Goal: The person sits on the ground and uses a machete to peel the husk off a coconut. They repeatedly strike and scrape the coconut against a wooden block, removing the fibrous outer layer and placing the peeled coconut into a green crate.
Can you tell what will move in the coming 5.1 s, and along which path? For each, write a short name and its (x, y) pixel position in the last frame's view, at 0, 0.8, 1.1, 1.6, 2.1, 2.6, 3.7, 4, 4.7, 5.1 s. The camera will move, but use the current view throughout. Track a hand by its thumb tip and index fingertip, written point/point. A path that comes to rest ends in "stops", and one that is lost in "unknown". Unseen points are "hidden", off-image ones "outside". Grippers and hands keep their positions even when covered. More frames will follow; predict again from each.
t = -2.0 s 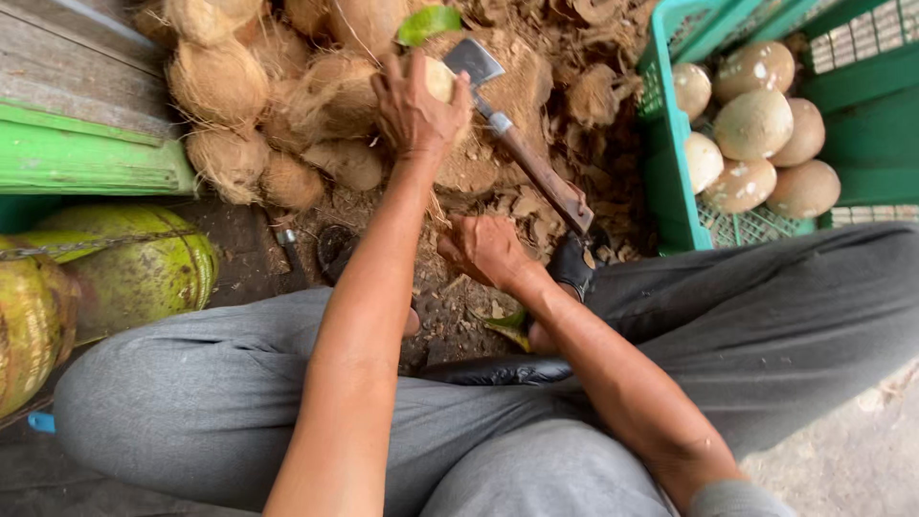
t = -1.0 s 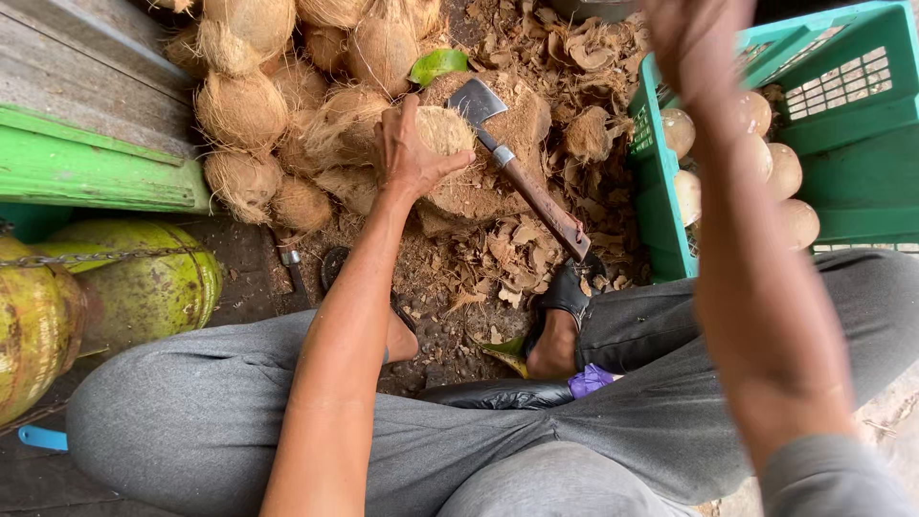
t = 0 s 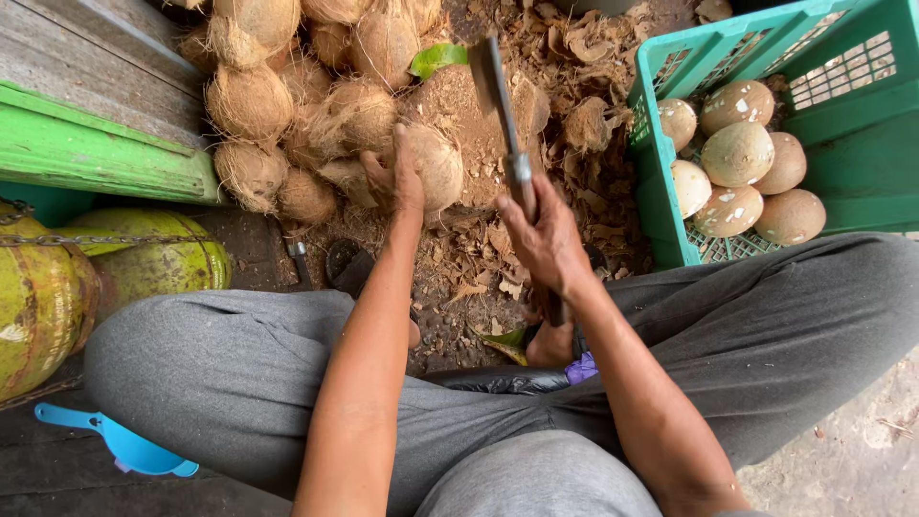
pale dehusked coconut: (428, 168) (440, 170) (442, 168) (447, 173) (443, 177) (432, 165) (435, 165) (439, 165) (437, 161) (434, 155)
wooden-handled machete: (520, 169) (506, 203) (506, 205) (504, 207) (500, 211) (526, 193) (511, 196) (493, 190) (510, 190) (509, 188)
left hand: (402, 133)/(370, 142) (413, 113)/(410, 114) (412, 122)/(413, 130) (418, 129)/(416, 143) (419, 136)/(420, 153) (428, 130)/(417, 129) (412, 126)/(414, 130) (417, 135)/(416, 137) (429, 125)/(401, 125) (413, 113)/(409, 130)
right hand: (502, 204)/(510, 200) (497, 224)/(507, 236) (506, 215)/(500, 230) (495, 223)/(501, 237) (491, 230)/(505, 245) (507, 210)/(520, 227) (488, 206)/(488, 213) (485, 215)/(505, 233) (494, 211)/(515, 228) (494, 206)/(511, 229)

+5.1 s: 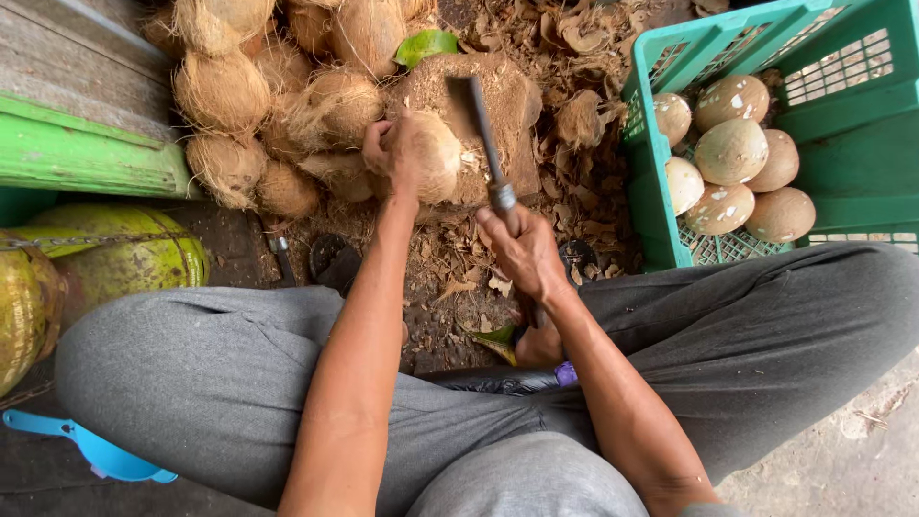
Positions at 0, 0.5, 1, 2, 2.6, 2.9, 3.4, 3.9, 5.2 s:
pale dehusked coconut: (424, 157) (426, 154) (428, 162) (427, 173) (433, 181) (429, 185) (424, 174) stops
wooden-handled machete: (504, 198) (525, 184) (501, 204) (492, 205) (498, 212) (489, 211) (490, 208) (495, 215) (489, 207)
left hand: (403, 112)/(398, 128) (403, 119)/(400, 134) (405, 118)/(404, 130) (400, 131)/(394, 135) (408, 142)/(405, 152) (411, 160)/(405, 168) (441, 152)/(404, 149) (403, 143)/(404, 145) (406, 142)/(405, 146)
right hand: (488, 216)/(504, 240) (492, 208)/(500, 231) (480, 209)/(486, 222) (480, 221)/(487, 238) (483, 225)/(487, 238) (479, 233)/(487, 249) (476, 230)/(497, 246) (479, 232)/(501, 251) (477, 220)/(483, 236)

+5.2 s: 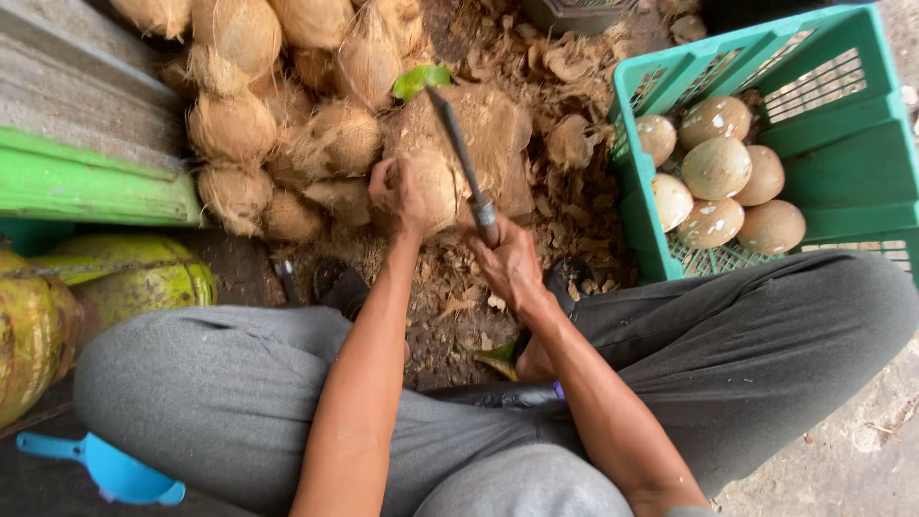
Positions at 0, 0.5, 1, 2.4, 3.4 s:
right hand: (471, 225)/(478, 241) (479, 229)/(497, 247) (476, 237)/(498, 257) (468, 229)/(476, 248) (471, 220)/(484, 241)

